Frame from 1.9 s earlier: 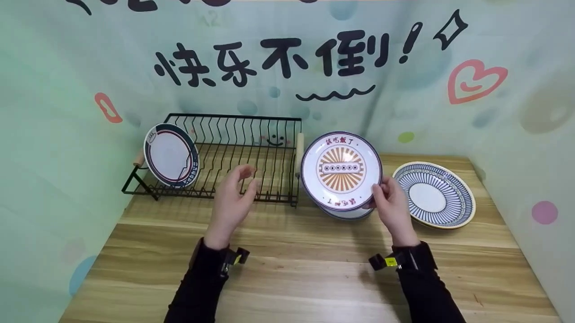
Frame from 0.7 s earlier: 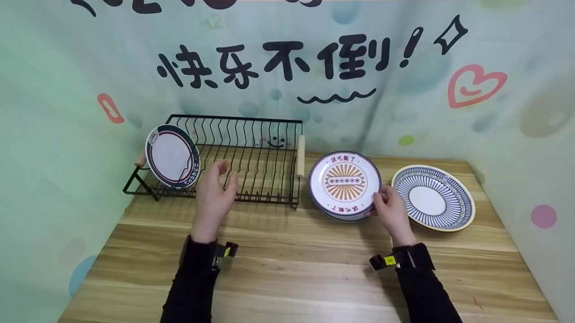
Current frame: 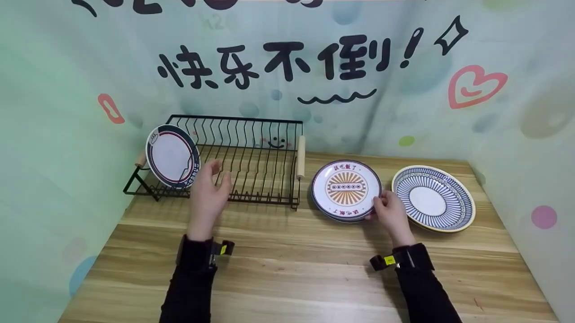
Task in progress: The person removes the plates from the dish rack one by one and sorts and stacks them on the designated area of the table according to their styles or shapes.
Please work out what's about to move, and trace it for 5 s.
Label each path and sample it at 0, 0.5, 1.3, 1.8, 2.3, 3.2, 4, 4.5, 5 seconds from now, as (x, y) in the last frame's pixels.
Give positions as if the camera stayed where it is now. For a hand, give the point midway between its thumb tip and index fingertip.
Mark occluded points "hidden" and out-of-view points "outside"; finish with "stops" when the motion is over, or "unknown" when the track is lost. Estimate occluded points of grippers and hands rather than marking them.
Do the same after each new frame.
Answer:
left hand: (223, 161) (221, 161) (222, 161) (219, 161) (214, 160) (201, 156) (173, 153) (159, 151) (148, 151)

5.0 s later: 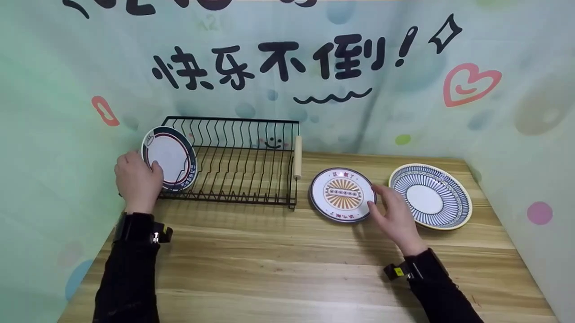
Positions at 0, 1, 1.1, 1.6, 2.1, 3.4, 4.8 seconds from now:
white plate with dark green rim and red ring: (169, 160) (169, 158) (168, 158) (170, 159) (170, 158) (160, 151) (173, 132)
right hand: (369, 187) (370, 188) (369, 188) (363, 187) (359, 188) (347, 182) (339, 179)

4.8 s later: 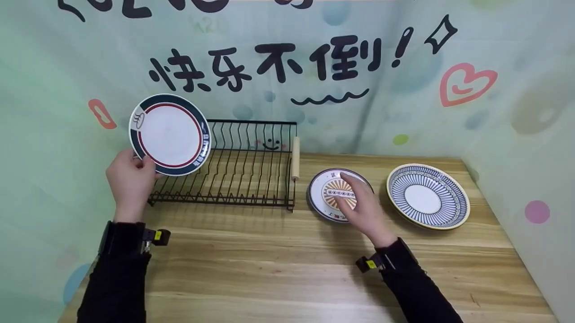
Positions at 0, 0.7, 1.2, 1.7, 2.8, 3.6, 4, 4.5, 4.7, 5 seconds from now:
white plate with dark green rim and red ring: (170, 135) (200, 140) (215, 148) (232, 153) (281, 169) (302, 179) (306, 180) (316, 182) (327, 182) (333, 182)
left hand: (147, 147) (175, 151) (189, 160) (204, 164) (248, 176) (268, 183) (273, 185) (280, 187) (277, 187) (271, 188)
right hand: (337, 180) (337, 179) (338, 179) (336, 179) (335, 180) (335, 182) (340, 183) (351, 182) (361, 184) (365, 185)

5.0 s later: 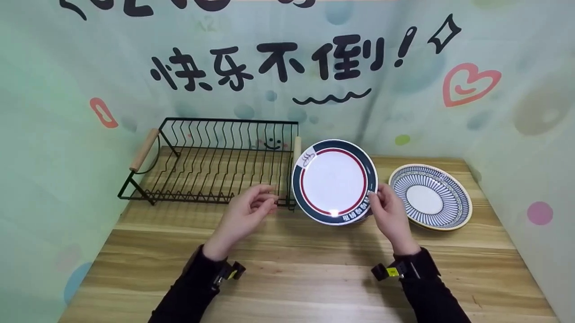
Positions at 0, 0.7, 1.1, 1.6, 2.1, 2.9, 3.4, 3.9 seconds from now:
white plate with dark green rim and red ring: (334, 182) (344, 186) (345, 189) (347, 192) (347, 196) (350, 197) (346, 196) hidden
left hand: (273, 188) (253, 188) (240, 186) (224, 185) (216, 187) (200, 194) (191, 198) unknown
right hand: (366, 185) (373, 188) (373, 191) (375, 194) (375, 197) stops

